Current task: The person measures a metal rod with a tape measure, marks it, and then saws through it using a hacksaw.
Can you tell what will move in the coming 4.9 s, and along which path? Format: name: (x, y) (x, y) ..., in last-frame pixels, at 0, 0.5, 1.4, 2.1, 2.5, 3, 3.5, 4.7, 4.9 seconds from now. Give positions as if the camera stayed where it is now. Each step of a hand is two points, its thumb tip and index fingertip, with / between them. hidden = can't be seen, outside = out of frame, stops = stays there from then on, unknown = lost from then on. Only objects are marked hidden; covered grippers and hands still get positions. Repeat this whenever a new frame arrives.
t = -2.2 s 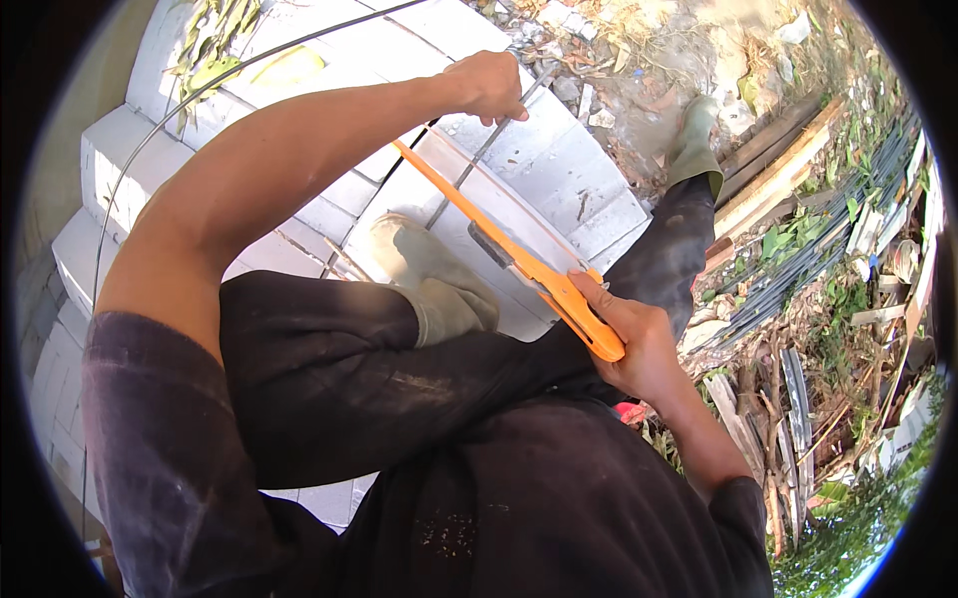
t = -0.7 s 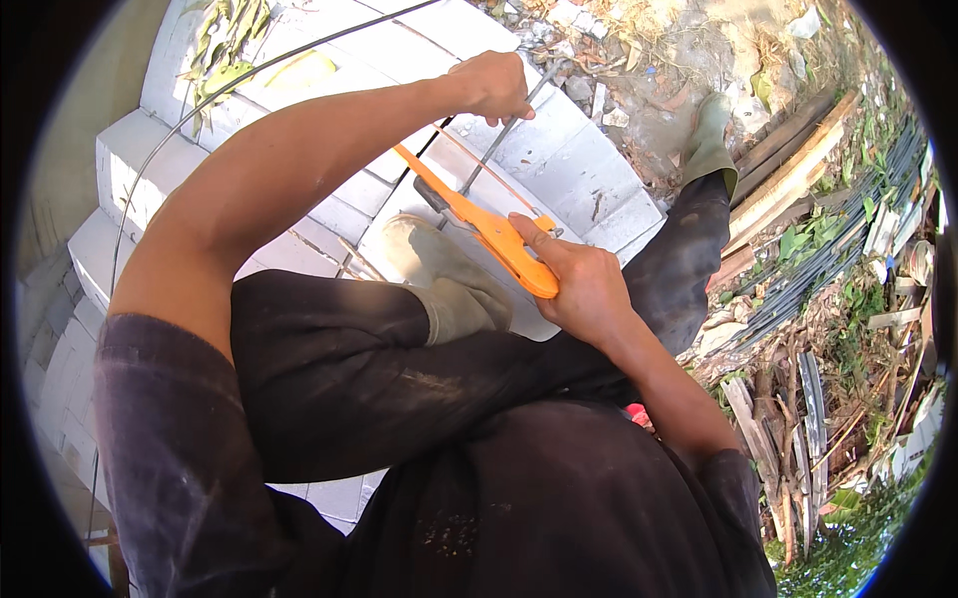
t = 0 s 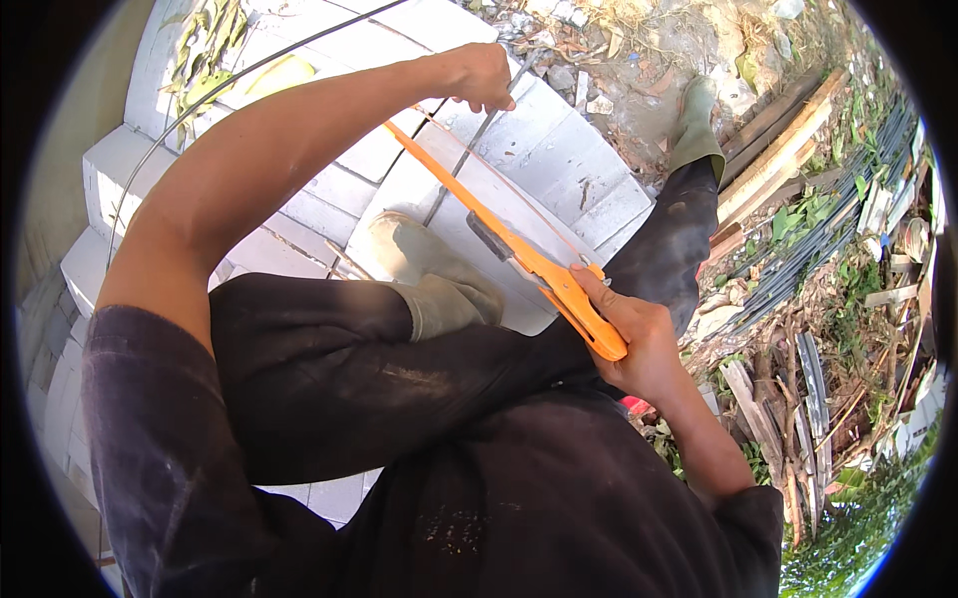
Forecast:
right hand: (593, 322)/(576, 262) (585, 322)/(566, 263) (602, 344)/(585, 281) (582, 315)/(559, 254) (586, 324)/(568, 261) (596, 336)/(600, 318) (577, 324)/(586, 316) (597, 357)/(613, 354) (592, 350)/(603, 347)

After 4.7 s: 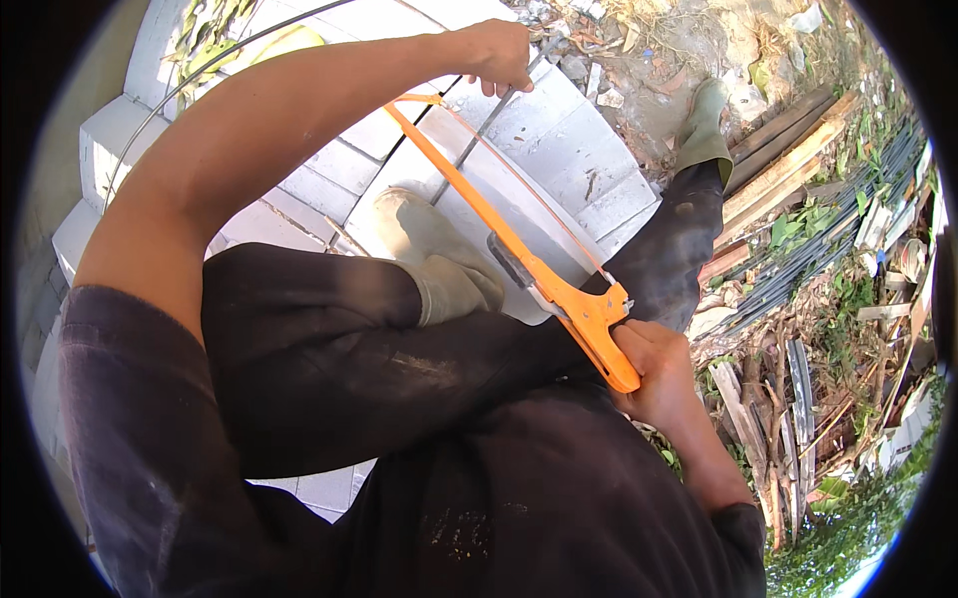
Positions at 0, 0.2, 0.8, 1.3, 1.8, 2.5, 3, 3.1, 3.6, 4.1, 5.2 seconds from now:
orange hacksaw: (512, 242) (507, 230) (506, 240) (514, 246) (519, 245) (512, 220) (520, 223) (512, 219) (716, 138) (693, 160) (692, 142)
short metal rod piece: (513, 90) (516, 89) (547, 99) (541, 101) (536, 96) (538, 100) (539, 95) (534, 98) (390, 16) (416, 28) (443, 56)
left hand: (524, 89)/(500, 92) (526, 77)/(496, 77) (595, 66)/(565, 95) (592, 58)/(557, 94) (589, 55)/(556, 91) (587, 58)/(561, 90) (584, 60)/(561, 94) (583, 59)/(557, 96) (412, 1)/(407, 22) (434, 25)/(415, 36) (439, 67)/(445, 67)
right hand: (603, 351)/(620, 349) (598, 344)/(610, 342) (594, 371)/(615, 365) (597, 390)/(619, 386) (617, 372)/(632, 373) (602, 351)/(615, 344) (611, 346)/(624, 348) (601, 336)/(616, 339) (673, 315)/(676, 326) (676, 248)/(680, 255) (673, 225)/(680, 238)

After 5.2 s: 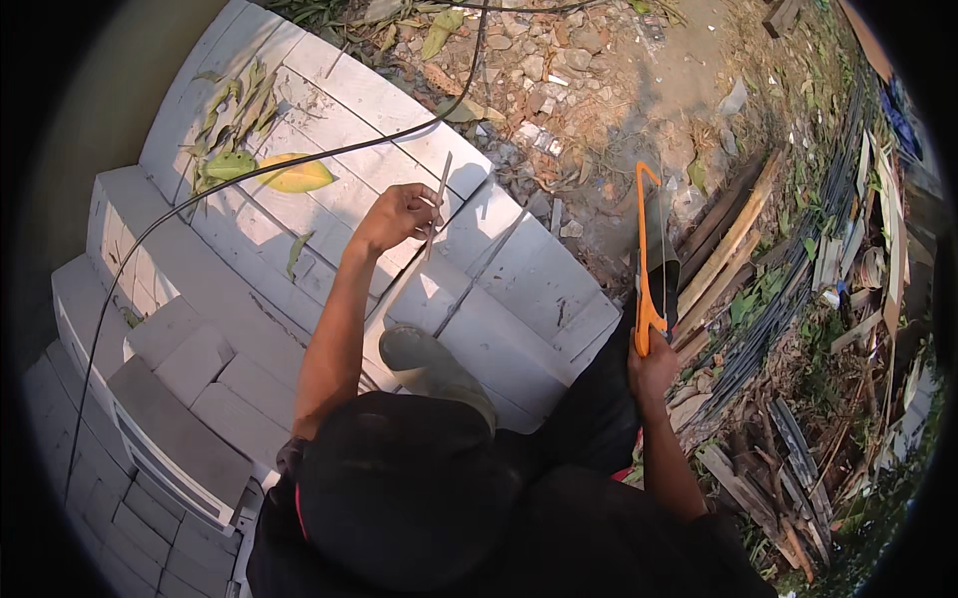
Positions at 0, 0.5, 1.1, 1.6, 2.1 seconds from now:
short metal rod piece: (439, 202) (514, 224) stops
left hand: (436, 212)/(440, 211) (500, 236)/(504, 229) (508, 234)/(508, 227) stops

